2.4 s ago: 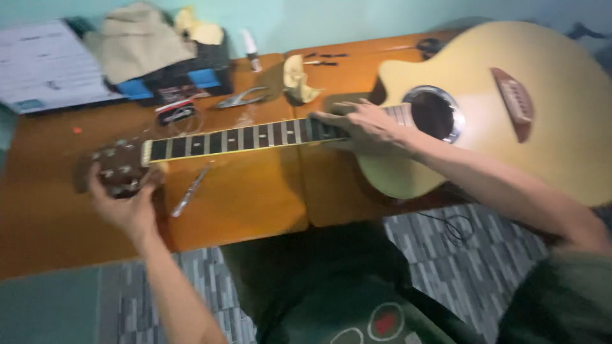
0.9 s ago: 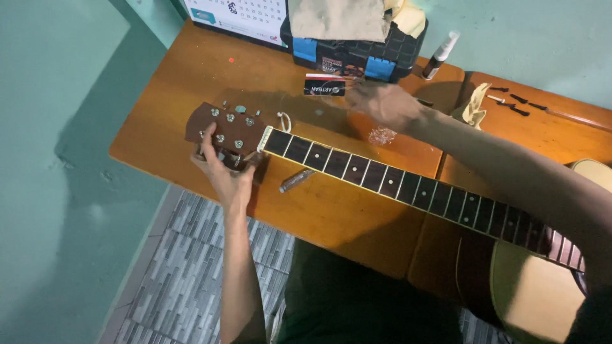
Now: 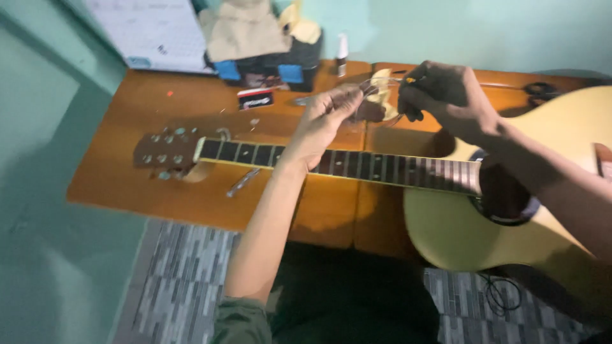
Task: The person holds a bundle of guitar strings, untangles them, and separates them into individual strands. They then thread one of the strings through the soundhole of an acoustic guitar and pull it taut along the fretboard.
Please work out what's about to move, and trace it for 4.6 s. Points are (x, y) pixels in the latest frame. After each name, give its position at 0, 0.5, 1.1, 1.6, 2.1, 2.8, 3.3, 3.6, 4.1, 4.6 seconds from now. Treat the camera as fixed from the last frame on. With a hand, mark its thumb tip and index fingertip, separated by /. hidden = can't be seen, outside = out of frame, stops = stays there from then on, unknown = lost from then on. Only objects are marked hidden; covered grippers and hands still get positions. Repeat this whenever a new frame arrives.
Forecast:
coiled bundle of guitar strings: (381, 97) (469, 83) (492, 69) (494, 71) (487, 74) (478, 71) (476, 75) (475, 81) (475, 80) (445, 65)
left hand: (361, 95)/(371, 94) (455, 105)/(471, 103) (476, 98)/(493, 78) (451, 106)/(452, 117) (461, 108)/(465, 89) (471, 81)/(466, 50) (448, 75)/(453, 58) (448, 81)/(454, 71) (449, 74)/(447, 71) (422, 58)/(421, 53)
right hand: (402, 94)/(402, 100) (471, 86)/(473, 69) (516, 88)/(501, 66) (511, 79)/(491, 60) (498, 89)/(489, 87) (506, 82)/(488, 78) (526, 69)/(477, 68) (512, 84)/(493, 89) (497, 89)/(495, 75) (536, 72)/(515, 69)

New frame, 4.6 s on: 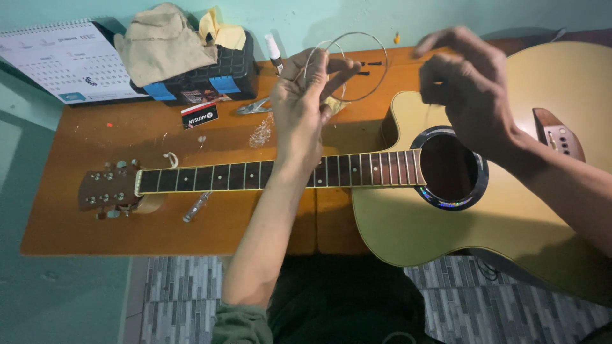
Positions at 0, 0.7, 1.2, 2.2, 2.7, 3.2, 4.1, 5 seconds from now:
coiled bundle of guitar strings: (348, 67) (364, 72) (366, 79) (387, 92) (360, 91) (364, 90) (377, 92) (373, 96)
left hand: (327, 62)/(327, 56) (344, 72)/(348, 65) (350, 70)/(354, 69) (392, 102)/(374, 73) (319, 62)/(320, 39) (359, 95)/(344, 55) (385, 110)/(375, 72) (363, 101)/(349, 77)
right hand: (437, 61)/(422, 59) (373, 127)/(377, 118) (380, 137)/(387, 90) (416, 87)/(411, 94) (404, 103)/(395, 40) (393, 95)/(387, 95) (392, 100)/(384, 96) (409, 83)/(409, 81)

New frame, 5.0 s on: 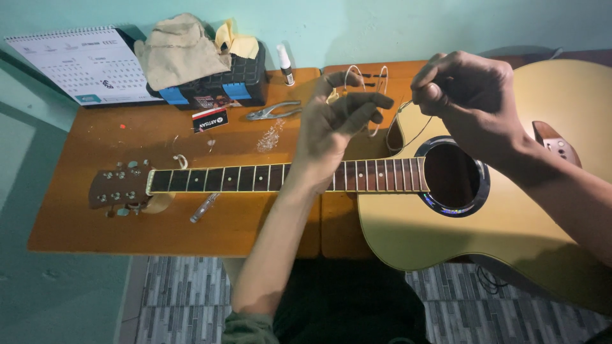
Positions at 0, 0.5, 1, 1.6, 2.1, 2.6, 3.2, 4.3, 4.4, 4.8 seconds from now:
coiled bundle of guitar strings: (382, 103) (384, 113) (382, 117) (378, 112) (369, 108) (371, 117) (366, 97) (375, 99) (379, 104) (381, 112)
left hand: (373, 108)/(360, 85) (383, 125)/(363, 93) (388, 121)/(365, 98) (373, 113)/(347, 95) (371, 108)/(348, 87) (369, 113)/(353, 89) (355, 96)/(356, 77) (382, 105)/(380, 75) (387, 103)/(388, 82) (397, 114)/(392, 96)
right hand: (418, 92)/(417, 90) (413, 86)/(411, 83) (392, 101)/(396, 106) (430, 73)/(430, 51) (426, 95)/(398, 63) (439, 148)/(408, 130) (420, 123)/(423, 120) (392, 120)/(395, 91) (391, 117)/(402, 89) (394, 131)/(415, 95)

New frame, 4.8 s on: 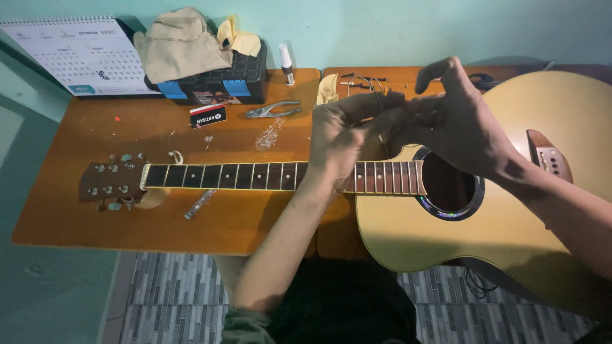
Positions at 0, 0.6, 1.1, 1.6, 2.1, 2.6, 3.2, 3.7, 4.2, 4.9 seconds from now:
coiled bundle of guitar strings: (384, 113) (393, 114) (407, 120) (398, 115) (412, 119) (419, 120) (430, 127) (415, 131) (428, 136) (433, 135)
left hand: (400, 116)/(396, 98) (406, 125)/(378, 144) (411, 131)/(415, 127) (411, 142)/(413, 136) (411, 132)/(410, 97) (416, 104)/(429, 88) (431, 130)/(444, 87) (418, 146)/(440, 123) (422, 150)/(428, 135) (426, 161)/(433, 139)
right hand: (396, 132)/(419, 98) (399, 110)/(398, 90) (444, 88)/(429, 102) (414, 101)/(411, 111) (446, 81)/(436, 84) (444, 72)/(446, 88) (446, 73)/(449, 102) (446, 91)/(441, 96) (450, 107)/(447, 98) (455, 102)/(453, 100)

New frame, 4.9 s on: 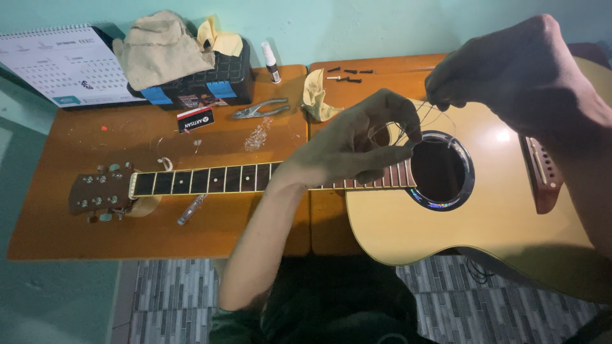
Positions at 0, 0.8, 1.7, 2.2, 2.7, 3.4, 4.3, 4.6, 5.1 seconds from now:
coiled bundle of guitar strings: (413, 126) (343, 98) (342, 102) (344, 104) (356, 112) (353, 112) (346, 110) (347, 108) (359, 105)
left hand: (406, 153)/(413, 130) (332, 84)/(345, 85) (341, 109)/(346, 71) (342, 117)/(343, 101) (345, 121)/(340, 122) (344, 134)/(348, 121) (350, 134)/(348, 121) (353, 128)/(348, 114) (360, 127)/(354, 40)
right hand: (435, 91)/(432, 89) (367, 69)/(370, 68) (366, 75)/(369, 72) (368, 77)/(370, 79) (368, 78)/(372, 79) (369, 78)/(372, 80) (364, 80)/(367, 81) (366, 81)/(366, 75) (369, 71)/(371, 72)

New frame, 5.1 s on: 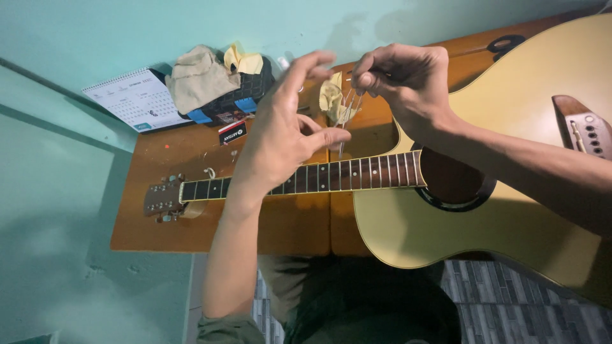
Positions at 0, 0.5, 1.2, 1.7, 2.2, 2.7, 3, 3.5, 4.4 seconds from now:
coiled bundle of guitar strings: (346, 113) (354, 124) (347, 126) (339, 124) (342, 119) (364, 82) (476, 44) outside outside
left hand: (350, 134)/(329, 53) (358, 144)/(349, 64) (359, 152)/(342, 70) (337, 130)/(342, 65) (336, 130)/(338, 56) (356, 81)/(385, 26) (460, 30)/outside outside outside
right hand: (353, 79)/(357, 78) (359, 79)/(361, 85) (350, 80)/(362, 87) (352, 93)/(354, 89) (356, 87)/(357, 87) (388, 60)/(394, 61) (510, 34)/(521, 21) outside outside

